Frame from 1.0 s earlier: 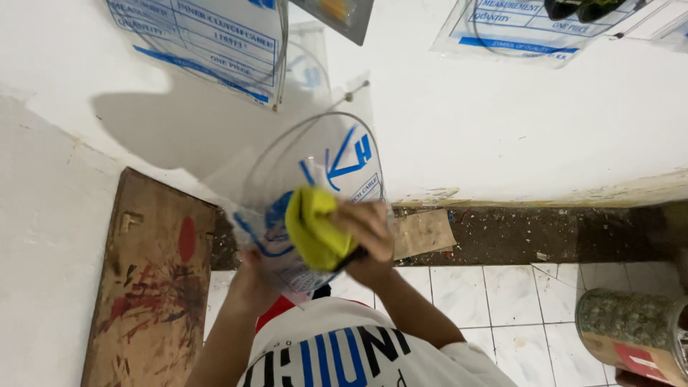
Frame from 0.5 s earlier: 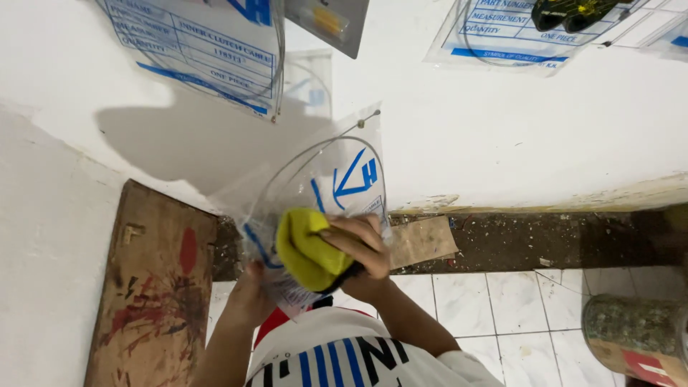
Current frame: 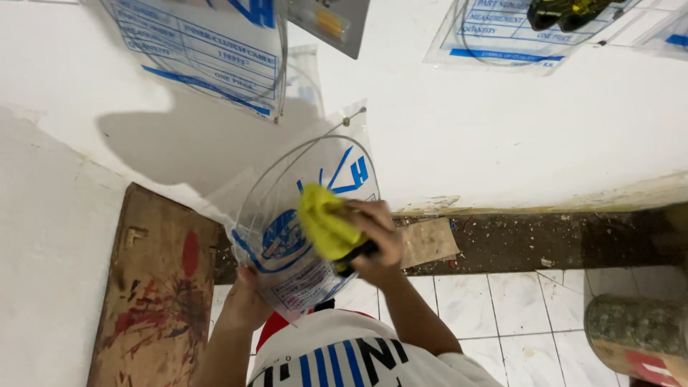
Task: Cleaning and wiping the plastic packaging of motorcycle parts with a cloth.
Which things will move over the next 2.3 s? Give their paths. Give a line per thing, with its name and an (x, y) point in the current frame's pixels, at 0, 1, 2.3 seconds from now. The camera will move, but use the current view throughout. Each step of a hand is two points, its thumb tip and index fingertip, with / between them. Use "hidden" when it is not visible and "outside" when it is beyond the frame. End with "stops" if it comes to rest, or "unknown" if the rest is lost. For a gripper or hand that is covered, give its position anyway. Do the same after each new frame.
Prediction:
clear plastic cable package with blue print: (304, 218) (310, 214) (316, 228)
yellow and black cloth: (331, 227) (334, 210) (369, 177)
left hand: (242, 267)/(282, 239) (290, 261)/(294, 242) (281, 272)/(291, 272)
right hand: (350, 234)/(354, 202) (338, 235)/(337, 205) (366, 195)/(375, 173)

